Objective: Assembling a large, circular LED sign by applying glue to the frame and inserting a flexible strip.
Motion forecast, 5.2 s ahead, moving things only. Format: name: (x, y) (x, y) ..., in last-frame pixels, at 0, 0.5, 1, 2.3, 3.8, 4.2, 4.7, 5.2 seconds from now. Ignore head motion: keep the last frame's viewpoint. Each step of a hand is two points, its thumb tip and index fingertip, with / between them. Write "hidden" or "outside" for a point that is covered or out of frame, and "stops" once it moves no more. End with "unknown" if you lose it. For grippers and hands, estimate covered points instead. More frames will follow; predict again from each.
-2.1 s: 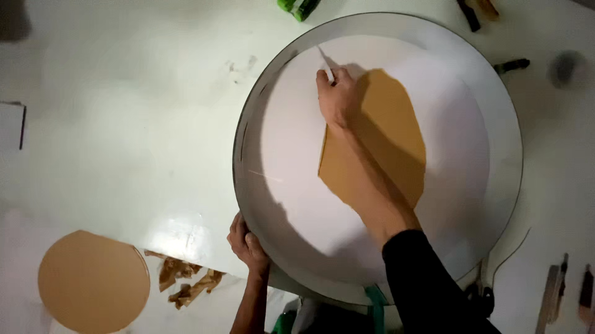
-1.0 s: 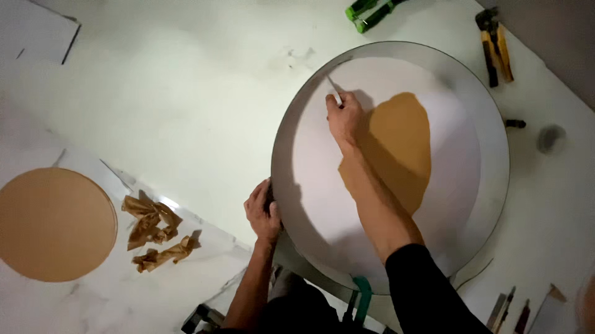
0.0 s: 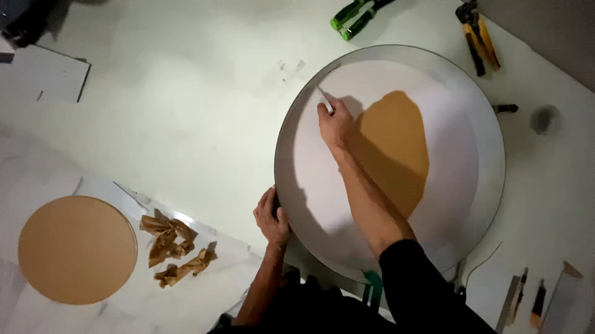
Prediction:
white glue bottle: (327, 103) (316, 115) (327, 125) (357, 174) (522, 235) (526, 260) (332, 230) (312, 228)
large circular sign frame: (390, 166) (389, 165) (390, 166) (386, 165) (400, 187) (409, 196) (396, 185) (397, 185)
left hand: (280, 210)/(273, 188) (280, 208)/(274, 187) (281, 208)/(275, 188) (280, 155)/(264, 141) (287, 219)/(279, 201) (292, 219)/(278, 207) (294, 223)/(275, 214) (292, 224)/(271, 212)
right hand: (318, 105)/(323, 108) (311, 116)/(317, 117) (324, 129)/(327, 126) (353, 180)/(357, 175) (521, 238)/(519, 233) (527, 264)/(521, 258) (330, 234)/(330, 225) (311, 230)/(310, 228)

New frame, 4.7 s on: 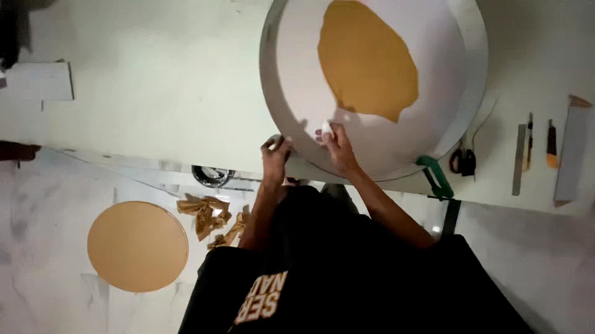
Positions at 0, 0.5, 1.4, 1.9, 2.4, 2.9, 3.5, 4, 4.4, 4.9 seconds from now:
white glue bottle: (326, 130) (310, 136) (310, 126) (290, 107) (286, 105) (284, 103) (290, 110) (295, 116) (301, 121) (305, 127)
left hand: (292, 136)/(275, 139) (291, 139)/(272, 140) (278, 117)/(257, 121) (279, 113)/(270, 106) (281, 112)/(273, 105) (280, 114)/(273, 106) (280, 113)/(272, 106) (285, 112)/(277, 105) stops
right hand: (325, 132)/(325, 128) (309, 137)/(309, 138) (304, 124)/(308, 122) (286, 109)/(290, 107) (283, 106)/(287, 103) (281, 105)/(284, 104) (289, 113)/(290, 111) (291, 119)/(294, 116) (298, 122)/(300, 122) (305, 129)/(305, 126)

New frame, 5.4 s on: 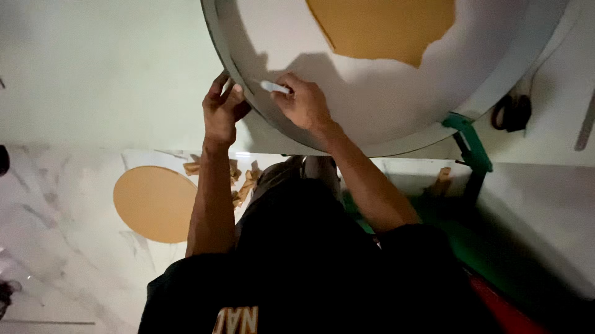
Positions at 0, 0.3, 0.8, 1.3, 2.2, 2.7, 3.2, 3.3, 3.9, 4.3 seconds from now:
white glue bottle: (275, 87) (275, 90) (285, 100) (296, 107) (320, 120) (333, 121) (338, 136) (329, 139) stops
large circular sign frame: (383, 13) (384, 21) (385, 24) (385, 27) (384, 32) (383, 33) (380, 35) (380, 34) (384, 27) (383, 25)
left hand: (245, 79)/(235, 66) (244, 78)/(235, 64) (239, 84)/(234, 67) (241, 83)/(236, 66) (240, 84)/(235, 67) (240, 83)/(235, 67) (239, 85)/(235, 68) (239, 82)/(236, 68) (279, 116)/(254, 96) (281, 122)/(259, 101)
right hand: (276, 93)/(278, 85) (276, 96)/(276, 88) (285, 108)/(290, 103) (296, 114)/(302, 110) (319, 127)/(321, 121) (335, 127)/(332, 121) (323, 148)/(328, 143) (317, 149)/(317, 144) (312, 146)/(313, 141) (312, 145)/(313, 143)

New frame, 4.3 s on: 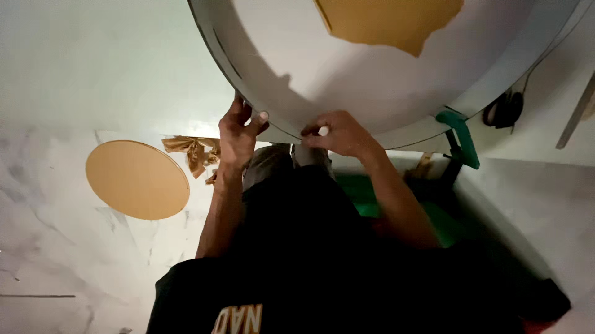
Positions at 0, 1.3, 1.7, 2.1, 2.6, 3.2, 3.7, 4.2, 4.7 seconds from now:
large circular sign frame: (385, 9) (384, 7) (384, 8) (384, 4) (384, 3) outside outside outside (382, 5)

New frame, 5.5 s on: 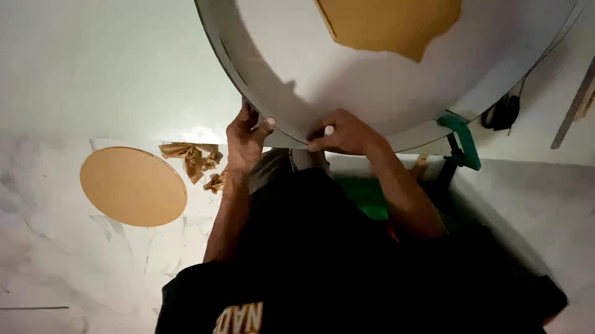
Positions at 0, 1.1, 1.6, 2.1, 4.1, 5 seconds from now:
white glue bottle: (329, 130) (325, 130) (325, 135) (331, 127) (353, 135) (338, 119)
large circular sign frame: (387, 12) (376, 6) (380, 15) (386, 5) (383, 2) (385, 15)
left hand: (275, 117)/(254, 91) (279, 116)/(252, 85) (276, 119)/(253, 95) (268, 135)/(285, 114) (301, 142)/(309, 130) (278, 120)/(253, 109)
right hand: (303, 145)/(309, 141) (303, 151)/(309, 145) (299, 154)/(309, 147) (311, 143)/(314, 135) (334, 158)/(344, 146) (339, 127)/(338, 114)

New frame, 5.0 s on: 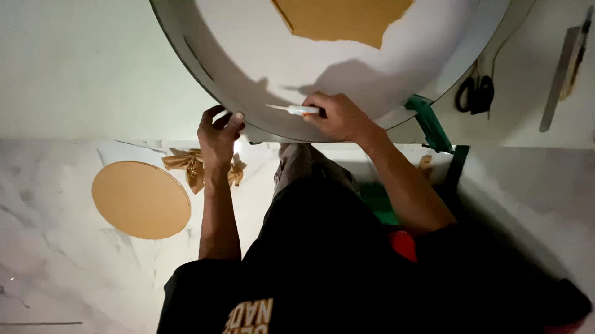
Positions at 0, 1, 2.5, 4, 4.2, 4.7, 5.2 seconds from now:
white glue bottle: (303, 110) (286, 114) (311, 116) (364, 107) (368, 103) (419, 73) (442, 71)
large circular sign frame: (335, 7) (337, 7) (336, 13) (328, 21) (327, 22) (327, 18) (327, 12)
left hand: (243, 113)/(222, 105) (242, 112)/(236, 124) (242, 112)/(236, 124) (240, 111)/(232, 128) (239, 111)/(232, 127) (240, 111)/(227, 112) (262, 126)/(231, 94)
right hand: (303, 118)/(303, 105) (289, 120)/(288, 112) (314, 122)/(315, 117) (370, 114)/(368, 109) (374, 109)/(368, 100) (417, 90)/(410, 67) (431, 82)/(436, 67)

